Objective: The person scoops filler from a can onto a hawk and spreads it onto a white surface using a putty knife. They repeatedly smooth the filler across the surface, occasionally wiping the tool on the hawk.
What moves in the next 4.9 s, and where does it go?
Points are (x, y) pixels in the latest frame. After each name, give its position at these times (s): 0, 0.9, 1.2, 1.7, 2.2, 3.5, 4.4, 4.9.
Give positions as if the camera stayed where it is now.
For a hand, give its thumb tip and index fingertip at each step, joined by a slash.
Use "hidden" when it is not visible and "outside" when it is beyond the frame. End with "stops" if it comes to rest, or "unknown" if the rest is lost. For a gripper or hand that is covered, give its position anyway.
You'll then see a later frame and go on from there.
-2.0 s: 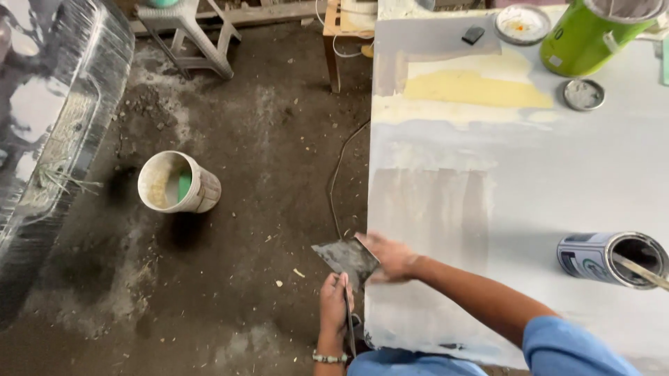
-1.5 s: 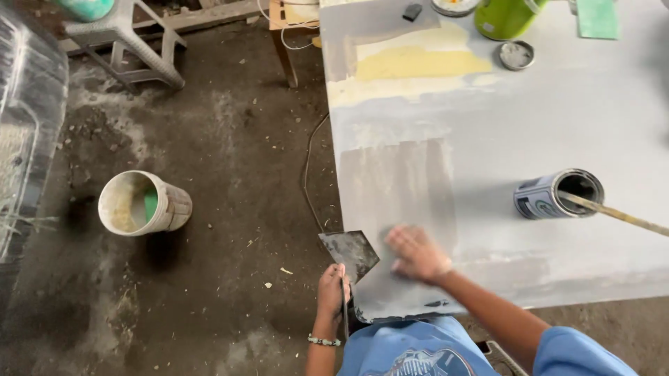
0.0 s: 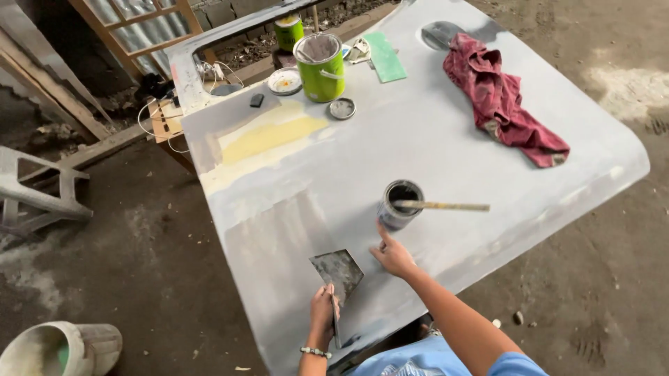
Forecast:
mottled metal putty blade (hawk): (336, 319) (385, 256) (366, 239) (281, 306) outside (211, 299) (234, 317) (236, 319)
dark metal putty blade: (339, 270) (392, 220) (394, 249) (334, 296) (236, 373) (200, 331) (233, 306) (246, 297)
blue and white filler can: (400, 205) (450, 158) stops
wooden stir stick: (442, 206) (487, 134) stops
left hand: (331, 285)/(336, 292) (361, 226)/(363, 236) (353, 230)/(352, 231) (276, 315)/(290, 313) outside (229, 322)/(210, 303) (253, 319)/(252, 307) (243, 334)/(240, 321)
right hand: (372, 251)/(379, 218) (399, 215)/(397, 206) (399, 229)/(388, 228) (340, 293)/(332, 278) (258, 373)/(222, 364) (233, 326)/(195, 324) (241, 308)/(211, 288) (245, 274)/(221, 268)

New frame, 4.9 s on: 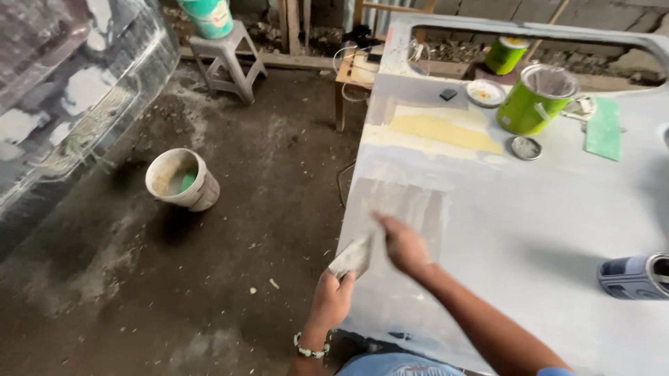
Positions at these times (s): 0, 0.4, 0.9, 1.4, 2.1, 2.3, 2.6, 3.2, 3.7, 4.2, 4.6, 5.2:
mottled metal putty blade (hawk): (353, 257) (343, 246) (339, 234) (371, 247) (414, 255) (436, 258) (428, 264) (427, 284) (438, 269) (437, 238) (455, 243) (423, 264)
dark metal putty blade: (384, 249) (396, 250) (391, 250) (387, 250) (434, 289) (445, 304) (460, 298) (461, 270) (458, 299) (503, 293) (462, 272) (489, 296)
left hand: (352, 272)/(353, 261) (330, 271)/(336, 239) (329, 255)/(335, 230) (381, 269)/(381, 258) (411, 245)/(431, 236) (446, 261)/(463, 249) (453, 277)/(461, 267) (431, 272)/(455, 271) (443, 270)/(467, 281) (426, 249)/(420, 237) (451, 267)/(457, 264) (403, 263)/(408, 252)
right hand: (388, 230)/(376, 212) (393, 248)/(380, 226) (387, 277)/(365, 254) (402, 257)/(393, 232) (460, 315)/(443, 291) (471, 319)/(449, 297) (478, 311)/(458, 291) (483, 278)/(468, 252) (483, 301)/(460, 275) (498, 288)/(490, 262) (481, 288)/(469, 264) (484, 292)/(477, 268)

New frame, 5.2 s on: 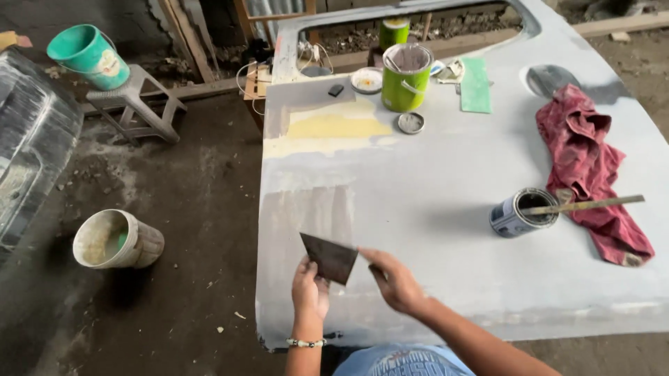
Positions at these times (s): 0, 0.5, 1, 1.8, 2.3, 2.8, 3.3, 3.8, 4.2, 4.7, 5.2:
mottled metal putty blade (hawk): (330, 257) (336, 292) (330, 296) (344, 319) (257, 333) (254, 310) (241, 321) (248, 326) (310, 304) (399, 289) (482, 265)
dark metal putty blade: (376, 272) (354, 322) (353, 281) (346, 281) (266, 295) (267, 269) (253, 284) (260, 289) (324, 270) (416, 258) (560, 268)
left hand: (311, 262)/(315, 250) (335, 278)/(357, 277) (337, 275)/(349, 283) (335, 293)/(344, 296) (254, 306)/(263, 315) (251, 287)/(259, 294) (240, 298)/(251, 294) (250, 301)/(257, 323) (313, 283)/(323, 285) (404, 268)/(416, 272) (476, 243)/(482, 249)
right hand: (373, 269)/(362, 249) (352, 336)/(326, 323) (360, 295)/(337, 279) (404, 234)/(418, 213) (241, 332)/(231, 309) (270, 272)/(266, 247) (257, 245)/(266, 213) (336, 234)/(351, 211) (388, 301)/(389, 275) (421, 325)/(411, 316) (583, 260)/(575, 255)

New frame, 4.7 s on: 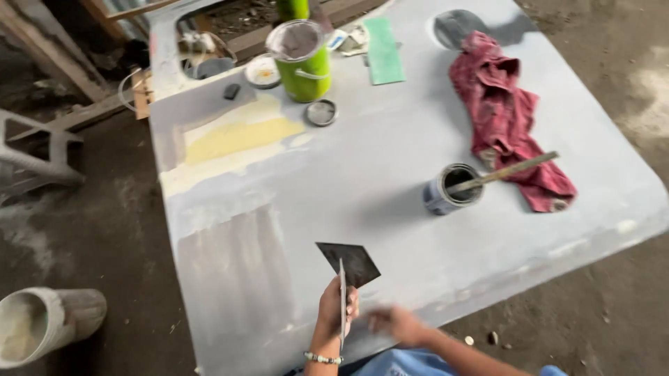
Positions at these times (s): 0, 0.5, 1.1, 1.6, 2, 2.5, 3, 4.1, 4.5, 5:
mottled metal putty blade (hawk): (342, 301) (413, 253) (429, 215) (432, 210) (433, 208) (429, 198) (432, 189) (427, 189) (437, 178) (456, 167)
dark metal putty blade: (351, 262) (486, 231) (514, 222) (498, 230) (500, 231) (540, 226) (524, 257) (520, 239) (489, 274) (446, 250)
wooden stir stick: (503, 172) (503, 172) (507, 177) (494, 189) (496, 190) (537, 181) (510, 207) (521, 190) (509, 193) (509, 193)
left hand: (342, 277)/(355, 277) (402, 233)/(410, 235) (410, 204)/(414, 207) (415, 197)/(417, 200) (416, 196)/(418, 199) (412, 185)/(416, 186) (412, 179)/(420, 177) (407, 176)/(411, 175) (419, 162)/(423, 164) (443, 149)/(445, 151)
right hand: (374, 327)/(364, 318) (505, 217)/(498, 213) (509, 170)/(501, 172) (499, 183)/(491, 187) (503, 181)/(494, 187) (561, 172)/(538, 175) (522, 210)/(511, 203) (527, 186)/(515, 185) (495, 228)/(474, 242) (466, 237)/(450, 240)

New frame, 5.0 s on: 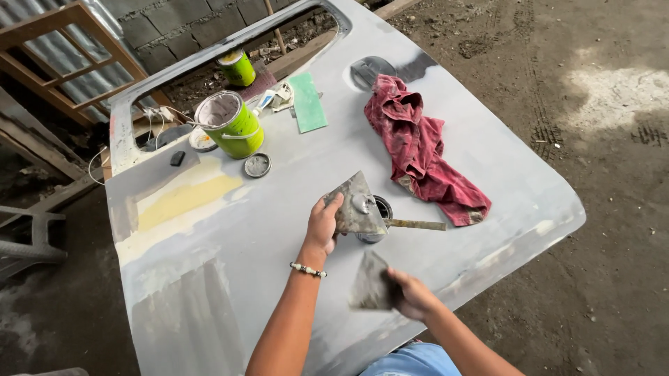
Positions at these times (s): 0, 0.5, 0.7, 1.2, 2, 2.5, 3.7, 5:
mottled metal putty blade (hawk): (355, 208) (301, 246) (274, 261) (202, 311) outside outside outside (231, 355)
dark metal putty blade: (374, 284) (340, 246) (327, 294) (277, 317) outside outside outside (210, 266)
left hand: (339, 194)/(345, 194) (282, 242)/(289, 237) (247, 262)/(253, 253) (191, 325)/(196, 306) outside/(161, 374) outside outside (226, 362)/(221, 350)
right hand: (391, 269)/(378, 274) (358, 253)/(348, 242) (349, 282)/(345, 288) (283, 307)/(280, 297) outside/(190, 366) (245, 368)/(244, 362) (245, 373)/(246, 363) (217, 261)/(213, 260)

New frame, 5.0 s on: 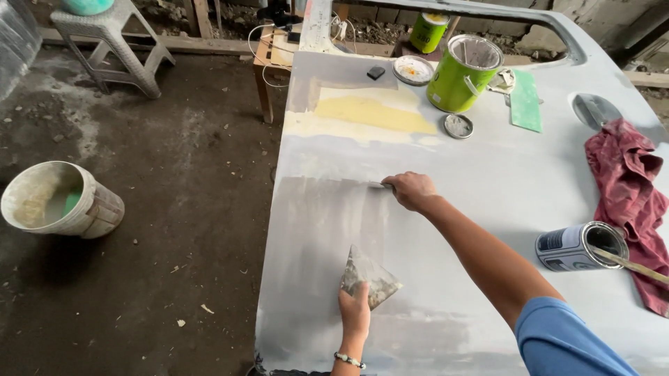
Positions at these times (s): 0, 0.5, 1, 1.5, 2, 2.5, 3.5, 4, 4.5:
mottled metal putty blade (hawk): (367, 279) (361, 266) (356, 274) (353, 290) (353, 296) (343, 298) (354, 309) (360, 303) (362, 302)
dark metal putty blade: (382, 187) (379, 185) (380, 192) (384, 219) (389, 258) (397, 323) (433, 258) (412, 187) (418, 193)
left hand: (365, 282)/(352, 268) (359, 271)/(324, 250) (352, 281)/(334, 258) (348, 296)/(330, 270) (349, 304)/(329, 276) (340, 307)/(321, 279) (350, 314)/(332, 288) (358, 308)/(338, 283) (358, 306)/(340, 282)
right hand: (395, 187)/(384, 183) (396, 191)/(384, 185) (395, 200)/(384, 191) (400, 229)/(390, 216) (403, 272)/(392, 256) (406, 334)/(396, 314) (438, 264)/(436, 249) (434, 193)/(421, 185) (434, 200)/(422, 192)

